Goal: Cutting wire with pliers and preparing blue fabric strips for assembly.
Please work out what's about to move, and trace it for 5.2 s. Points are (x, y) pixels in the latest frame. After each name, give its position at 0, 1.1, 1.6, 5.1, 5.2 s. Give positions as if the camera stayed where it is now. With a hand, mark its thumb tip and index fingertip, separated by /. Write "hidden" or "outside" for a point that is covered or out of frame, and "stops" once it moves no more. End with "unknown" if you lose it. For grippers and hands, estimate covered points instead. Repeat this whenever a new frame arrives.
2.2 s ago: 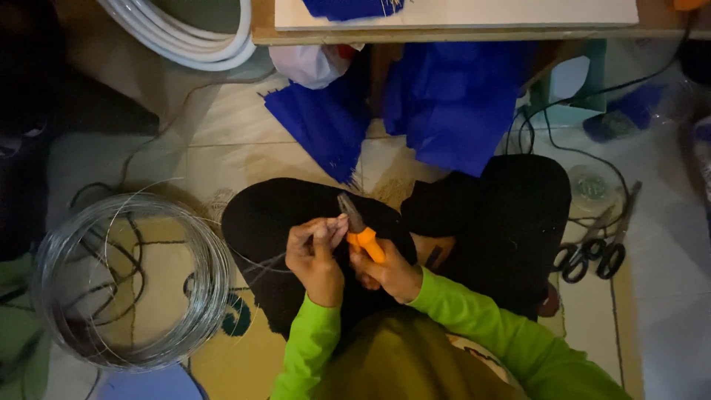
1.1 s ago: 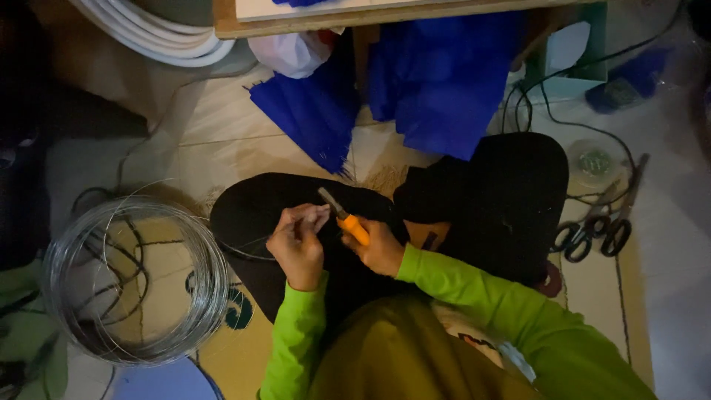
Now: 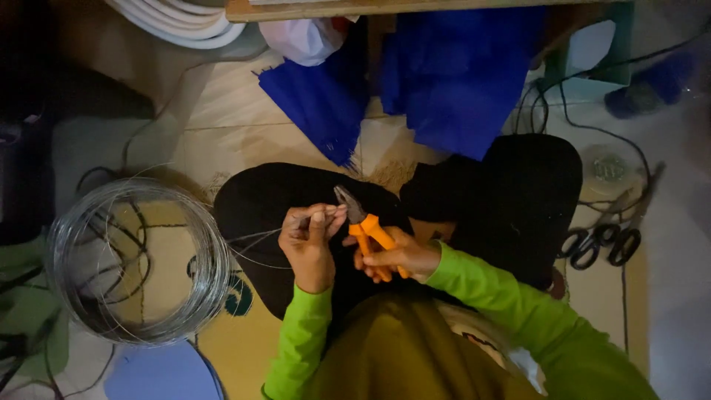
orange-handled pliers: (363, 227) (378, 246) (374, 246) hidden (592, 172)
blue and grey needle-nose pliers: hidden hidden hidden (606, 159) (464, 155)
short piece of thin wire: (261, 237) (284, 273) (282, 276) (246, 239) (252, 231)
long looped strand of thin wire: (261, 263) (273, 271) (271, 277) (252, 260) (260, 257)
left hand: (316, 210)/(320, 211) (342, 235)/(346, 236) (333, 235)/(338, 234) (296, 209)/(302, 210) (315, 208)/(320, 210)
right hand: (360, 257)/(360, 254) (381, 268)/(388, 280) (378, 263)/(389, 275) (578, 181)/(570, 161) (459, 150)/(455, 128)

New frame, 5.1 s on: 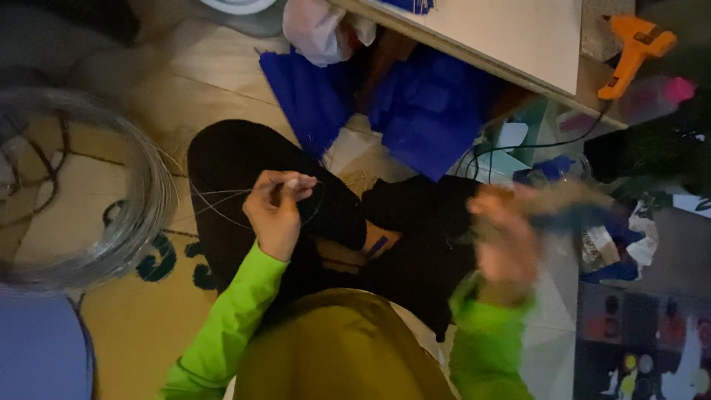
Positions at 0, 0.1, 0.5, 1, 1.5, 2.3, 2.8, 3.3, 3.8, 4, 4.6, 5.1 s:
blue and grey needle-nose pliers: (533, 209) (453, 174) (368, 156) (329, 182) (347, 178) (355, 191) (332, 219) (332, 223) (331, 205) (328, 204) (326, 201) (325, 198)
short piece of thin wire: (228, 194) (234, 189) (226, 161) (219, 165) (218, 173) (211, 187) (222, 192) (224, 200) (236, 205) (237, 204) (237, 208) (235, 211)
long looped strand of thin wire: (228, 218) (234, 218) (237, 221) (232, 222) (225, 222) (212, 216) (220, 212) (224, 220) (233, 218) stops
left hand: (291, 179)/(299, 182) (308, 184)/(313, 188) (326, 194)/(330, 194) (309, 187)/(313, 185) (309, 191)/(313, 189) (283, 176)/(285, 173) (284, 169)/(283, 167) (270, 176)/(274, 177) (282, 183)/(287, 186) (280, 184)/(283, 186) stops
right hand: (512, 221)/(509, 206) (451, 168)/(451, 151) (384, 151)/(386, 137) (352, 198)/(385, 176) (354, 206)/(354, 194) (358, 237)/(342, 221) (343, 262)/(335, 249) (344, 269)/(338, 255) (335, 254)/(332, 240) (335, 254)/(333, 241) (330, 249)/(332, 236) (329, 249)/(324, 233)

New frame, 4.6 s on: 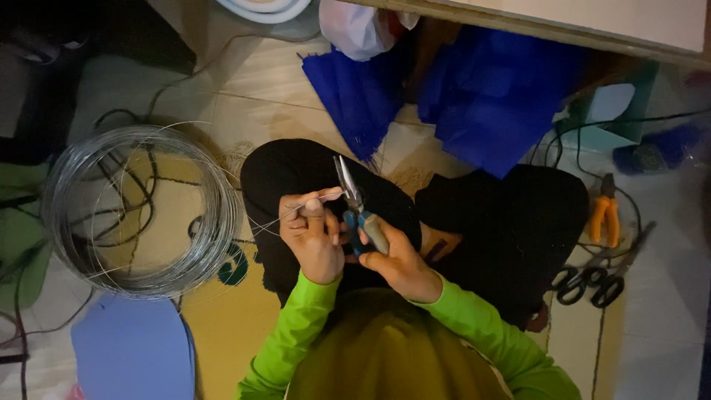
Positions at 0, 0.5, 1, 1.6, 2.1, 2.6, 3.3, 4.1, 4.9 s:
blue and grey needle-nose pliers: (357, 209) (356, 206) (357, 209) (369, 200) (374, 193) (376, 193) (410, 240) (399, 172) (400, 169)
short piece of thin wire: (269, 222) (268, 225) (268, 227) (278, 220) (285, 213) (281, 200) (214, 120) (288, 143) (339, 109)
long looped strand of thin wire: (267, 231) (266, 230) (266, 232) (282, 228) (287, 224) (287, 227) (264, 211) stops
left hand: (309, 197)/(312, 201) (310, 198)/(312, 201) (310, 200)/(313, 202) (331, 190)/(334, 191) (342, 184)/(346, 184) (346, 180)/(347, 182) (339, 147)/(341, 148) (361, 164)/(364, 165) (348, 149)/(351, 132)
right hand: (362, 259)/(363, 246) (362, 258)/(356, 242) (361, 253)/(361, 243) (361, 220)/(364, 226) (363, 209)/(384, 224) (365, 206)/(374, 221) (429, 271)/(393, 243) (401, 176)/(394, 163) (374, 150)/(370, 147)

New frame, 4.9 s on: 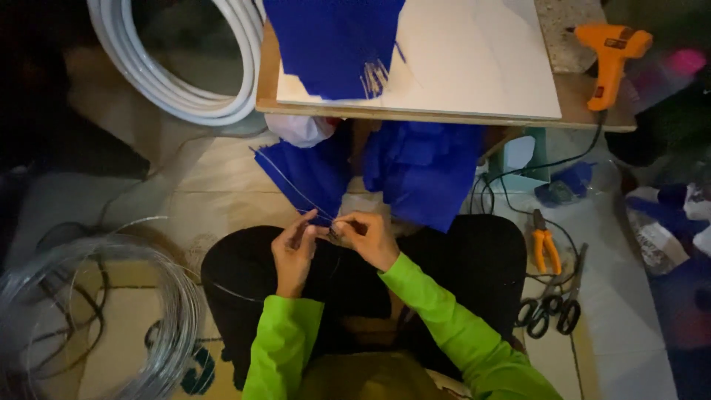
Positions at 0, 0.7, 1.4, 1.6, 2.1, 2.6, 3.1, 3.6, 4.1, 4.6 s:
short piece of thin wire: (300, 193) (493, 73) stops
long looped strand of thin wire: (239, 296) (237, 294) (247, 285) (243, 287) (236, 286) (257, 282) (261, 295) stops
left hand: (313, 226)/(313, 211) (292, 224)/(299, 220) (302, 216)/(301, 207) (294, 216)/(295, 208) (270, 215)/(276, 207) (302, 224)/(310, 221) (328, 245)/(336, 242) (331, 247)/(343, 244) (334, 250)/(346, 250) (336, 250)/(346, 251)
right hand: (336, 224)/(333, 221) (489, 50)/(490, 45) (355, 248)/(356, 217) (356, 260)/(348, 249) (366, 288)/(350, 275) (338, 242)/(337, 242) (349, 205)/(348, 208) (351, 204)/(350, 207) (353, 216)/(348, 217) (349, 220)/(351, 212)

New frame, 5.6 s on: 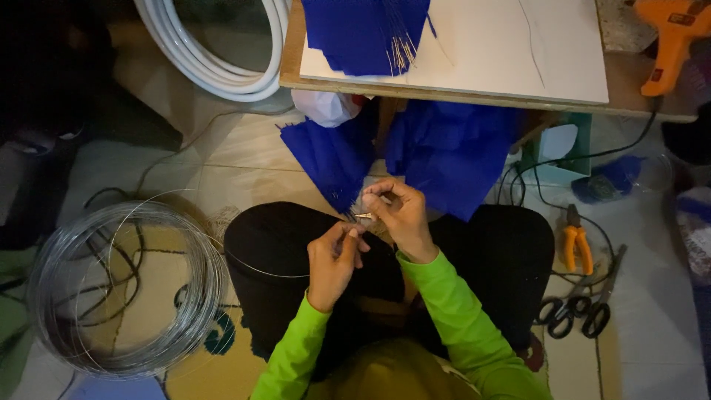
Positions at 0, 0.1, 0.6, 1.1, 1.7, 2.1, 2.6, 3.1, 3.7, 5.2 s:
blue and grey needle-nose pliers: (371, 217) (371, 217) (371, 217) (371, 217) (371, 217) (371, 217) (371, 217) (371, 217) hidden (386, 212)
long looped strand of thin wire: (283, 276) (284, 275) (285, 280) (283, 264) (350, 164) (346, 137) (293, 57) outside (319, 38) (333, 255)
left hand: (353, 230)/(365, 234) (352, 231)/(365, 234) (356, 235)/(370, 240) (355, 229)/(359, 219) (301, 208)/(312, 205) (280, 214)/(286, 209) (260, 115)/(275, 129) outside (330, 74)/(344, 82) (293, 195)/(300, 199)
right hand: (363, 198)/(367, 194) (363, 200)/(369, 195) (365, 207)/(371, 201) (378, 171)/(382, 172) (406, 103)/(411, 114) (417, 52)/(424, 55) outside (371, 10)/outside (337, 116)/(334, 114) (382, 208)/(372, 202)

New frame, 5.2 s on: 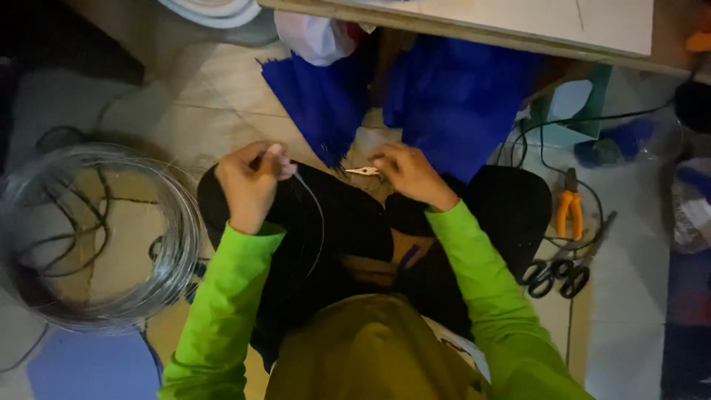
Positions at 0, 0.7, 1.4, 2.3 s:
blue and grey needle-nose pliers: (380, 171) (377, 160) (303, 256) (293, 227)
long looped strand of thin wire: (320, 217) (302, 203) (293, 175) (275, 151)
left hand: (276, 147)/(284, 151) (225, 134)/(236, 137) (223, 202)/(230, 196) (246, 218)/(252, 211)
right hand: (375, 167)/(365, 159) (389, 183)/(395, 166) (323, 293)/(310, 285) (312, 268)/(312, 253)

